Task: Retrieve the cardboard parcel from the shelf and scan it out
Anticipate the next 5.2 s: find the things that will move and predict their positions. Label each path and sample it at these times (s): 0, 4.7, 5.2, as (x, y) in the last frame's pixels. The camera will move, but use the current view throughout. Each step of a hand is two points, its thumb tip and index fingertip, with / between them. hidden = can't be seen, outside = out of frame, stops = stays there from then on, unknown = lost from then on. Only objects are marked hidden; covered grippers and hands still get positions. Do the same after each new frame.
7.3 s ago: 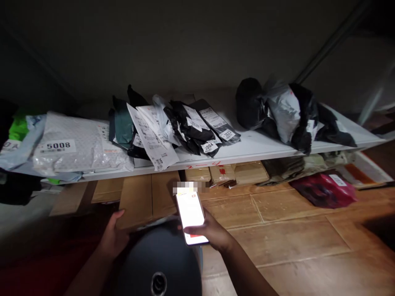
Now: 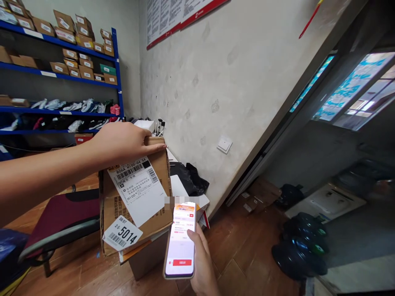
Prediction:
long cardboard parcel labeled 5014: (137, 197) (132, 191) (133, 189)
left hand: (168, 146)/(147, 143) (163, 135)/(143, 138) (163, 135)/(143, 138)

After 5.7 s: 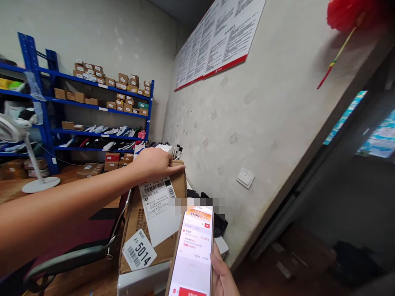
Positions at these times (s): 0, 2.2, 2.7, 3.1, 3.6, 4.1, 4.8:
smartphone: (193, 253) (223, 283) outside outside outside outside hidden
long cardboard parcel labeled 5014: (153, 218) hidden (144, 276) (147, 248) (144, 245) stops
right hand: (210, 247)/(200, 227) (241, 271)/(226, 256) outside (203, 295)/outside outside outside unknown

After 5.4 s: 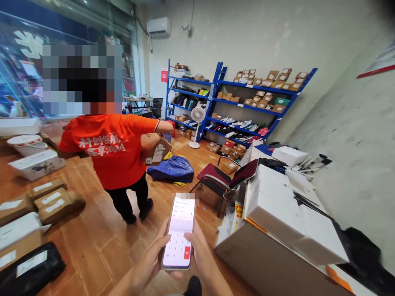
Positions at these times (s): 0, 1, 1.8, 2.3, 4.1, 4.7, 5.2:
smartphone: (180, 233) (180, 231) (180, 234) (181, 235) (183, 241) stops
left hand: (171, 231)/(172, 212) (169, 235)/(170, 212) (169, 241)/(169, 216) (168, 241)/(171, 217) (171, 244)/(174, 219) stops
right hand: (185, 234)/(181, 217) (188, 238)/(182, 216) (191, 230)/(181, 222) (192, 226)/(183, 218) (196, 228)/(186, 226) (200, 222)/(190, 223) (191, 223)/(185, 220)

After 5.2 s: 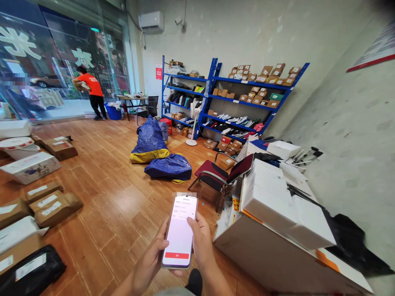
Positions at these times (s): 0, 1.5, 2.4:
left hand: (169, 238)/(173, 213) (171, 230)/(167, 213) (173, 231)/(167, 213)
right hand: (187, 216)/(182, 213) (182, 244)/(181, 219) (181, 244)/(181, 217)

